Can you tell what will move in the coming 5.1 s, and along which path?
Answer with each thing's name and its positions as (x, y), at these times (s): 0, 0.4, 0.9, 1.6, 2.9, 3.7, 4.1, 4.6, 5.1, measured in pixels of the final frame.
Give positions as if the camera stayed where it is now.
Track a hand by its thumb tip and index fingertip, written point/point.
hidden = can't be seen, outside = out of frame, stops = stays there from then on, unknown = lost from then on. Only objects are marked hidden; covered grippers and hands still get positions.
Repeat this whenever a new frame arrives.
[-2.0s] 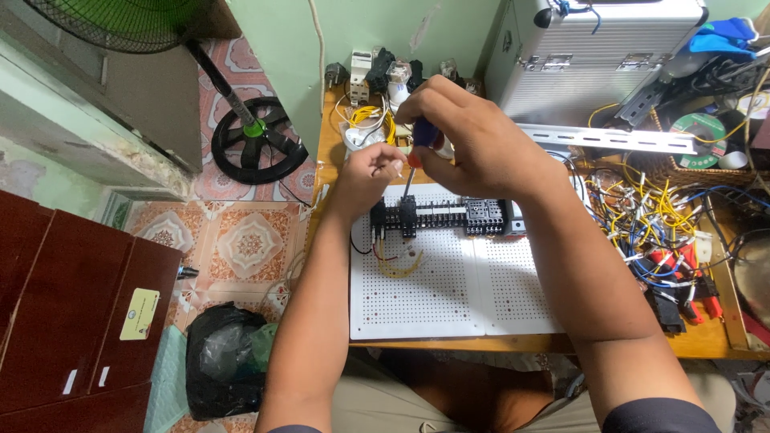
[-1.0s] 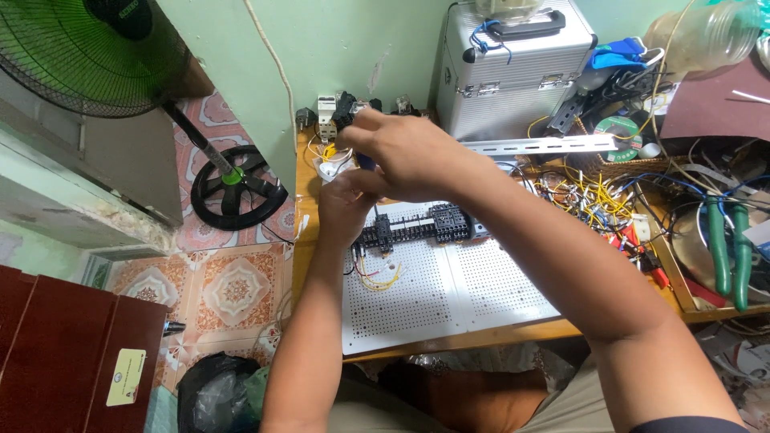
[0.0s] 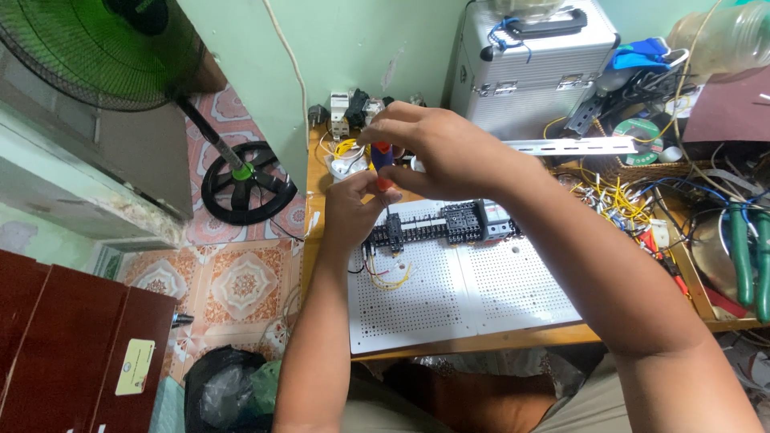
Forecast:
blue and orange screwdriver: (383, 166) (389, 166) (376, 178) (354, 197) (355, 204) hidden hidden (327, 204) (355, 212)
short thin red wire: (375, 272) (375, 272) (375, 272) (375, 272) (356, 274) (469, 300) hidden hidden hidden
left hand: (399, 191)/(392, 181) (399, 195)/(395, 187) (381, 213)/(379, 205) (367, 227)/(362, 241) (363, 259)/(362, 265) (471, 275)/(467, 265) (538, 237)/(521, 224) (330, 219)/(287, 196) (360, 208)/(341, 195)
right hand: (380, 170)/(364, 144) (385, 152)/(389, 142) (364, 177)/(356, 152) (357, 207)/(339, 192) (345, 208)/(346, 201) (356, 214)/(327, 208) (368, 216)/(351, 203) (316, 219)/(319, 188) (348, 233)/(345, 238)

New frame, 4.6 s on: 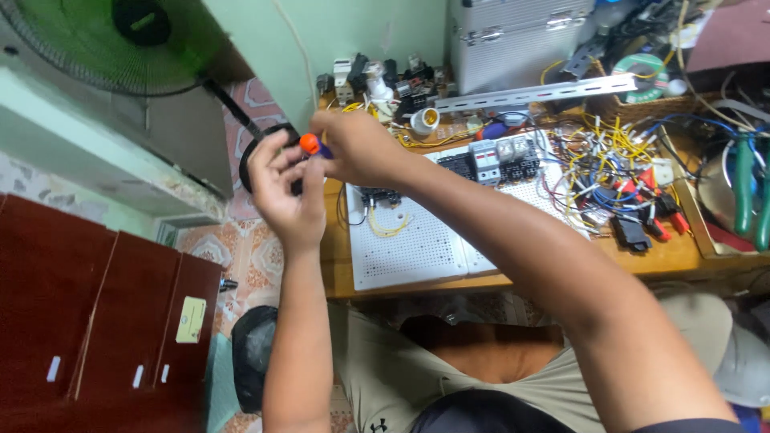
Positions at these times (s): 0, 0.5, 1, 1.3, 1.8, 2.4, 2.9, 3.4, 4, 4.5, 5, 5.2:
blue and orange screwdriver: (322, 150) (345, 155) (324, 156) (328, 152) (330, 153) (341, 148) (341, 141) (342, 144) (345, 149) (339, 149) (324, 145) (334, 145)
left hand: (319, 158)/(282, 139) (338, 142)/(323, 132) (304, 150)/(298, 131) (325, 139)/(311, 123) (327, 138)/(308, 124) (339, 139)/(326, 113) (337, 133)/(325, 106) (352, 134)/(332, 105) (351, 145)/(334, 114) (357, 140)/(317, 119) (341, 138)/(301, 121) (339, 142)/(311, 117)
right hand: (313, 164)/(315, 137) (347, 181)/(345, 185) (348, 182)/(344, 181) (353, 183)/(348, 182) (353, 183)/(350, 183) (353, 187)/(350, 178) (361, 180)/(352, 178) (361, 185)/(356, 185) (364, 188)/(357, 187) (375, 220)/(385, 229) (397, 215)/(401, 225) (484, 191)/(490, 205)

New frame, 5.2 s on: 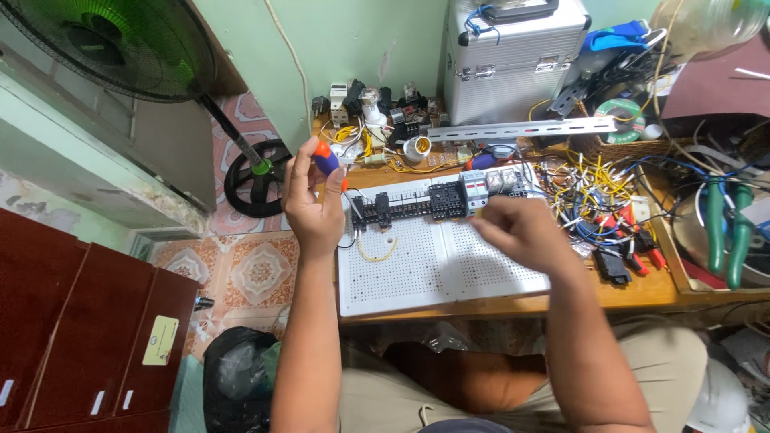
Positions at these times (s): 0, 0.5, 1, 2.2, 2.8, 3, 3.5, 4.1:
blue and orange screwdriver: (332, 170) (343, 173) (338, 161) (348, 164) (327, 161) (332, 165) (337, 165) (337, 171)
left hand: (337, 166)/(311, 141) (340, 176)/(326, 144) (335, 179)/(331, 162) (357, 179)/(354, 173) (344, 179)/(343, 171) (347, 184)/(344, 176) (350, 184)/(349, 176) (354, 182)/(343, 176)
right hand: (478, 221)/(483, 235) (454, 205)/(447, 170) (329, 171)/(323, 139) (323, 175)/(315, 151) (312, 167)/(297, 141) (315, 173)/(300, 148) (321, 173)/(305, 146) (321, 171)/(320, 147)

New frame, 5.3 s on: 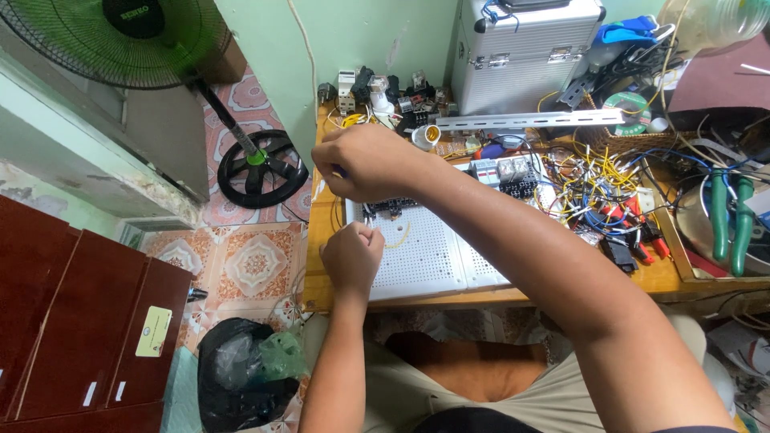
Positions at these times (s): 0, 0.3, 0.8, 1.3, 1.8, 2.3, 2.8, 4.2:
blue and orange screwdriver: (340, 172) hidden hidden hidden (353, 146) (362, 164) (358, 153) (354, 165)
short yellow wire: (395, 244) (414, 262) hidden hidden hidden hidden hidden hidden
short black wire: (333, 216) (333, 216) (333, 216) (333, 216) hidden hidden hidden (345, 203)
left hand: (376, 229)/(373, 240) (388, 238)/(389, 249) (442, 211)/(443, 220) (412, 204)/(410, 207) (372, 181)/(357, 174) (378, 182)/(366, 172) (368, 182)/(363, 175) (367, 224)/(363, 221)
right hand: (331, 173)/(333, 176) (351, 177)/(334, 179) (366, 167)/(356, 169) (341, 171)/(340, 157) (319, 154)/(353, 149) (342, 161)/(343, 145) (340, 168)/(362, 146) (347, 180)/(338, 152)

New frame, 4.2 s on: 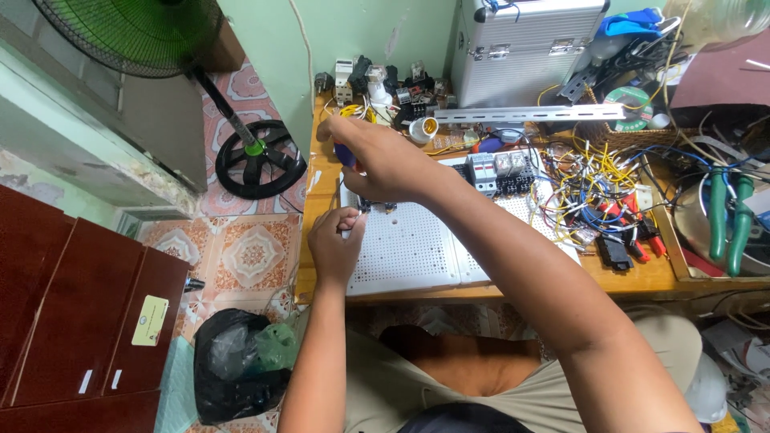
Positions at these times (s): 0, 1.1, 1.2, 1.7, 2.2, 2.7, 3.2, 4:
blue and orange screwdriver: (346, 158) (341, 155) (340, 157) (347, 169) (353, 171) (338, 159) (344, 162) (528, 305)
short black wire: (336, 196) (338, 197) (337, 198) (339, 197) (312, 193) hidden hidden hidden
left hand: (362, 217)/(358, 215) (360, 222)/(358, 218) (358, 222)/(356, 218) (357, 221)/(354, 218) (361, 203)/(346, 189) (358, 180)/(359, 180) (353, 178)/(349, 174) (408, 197)/(419, 177)
right hand: (340, 173)/(331, 144) (335, 163)/(307, 132) (343, 165)/(312, 141) (325, 154)/(335, 154) (320, 166)/(340, 148) (334, 158)/(319, 138) (329, 155)/(327, 136) (548, 290)/(551, 293)

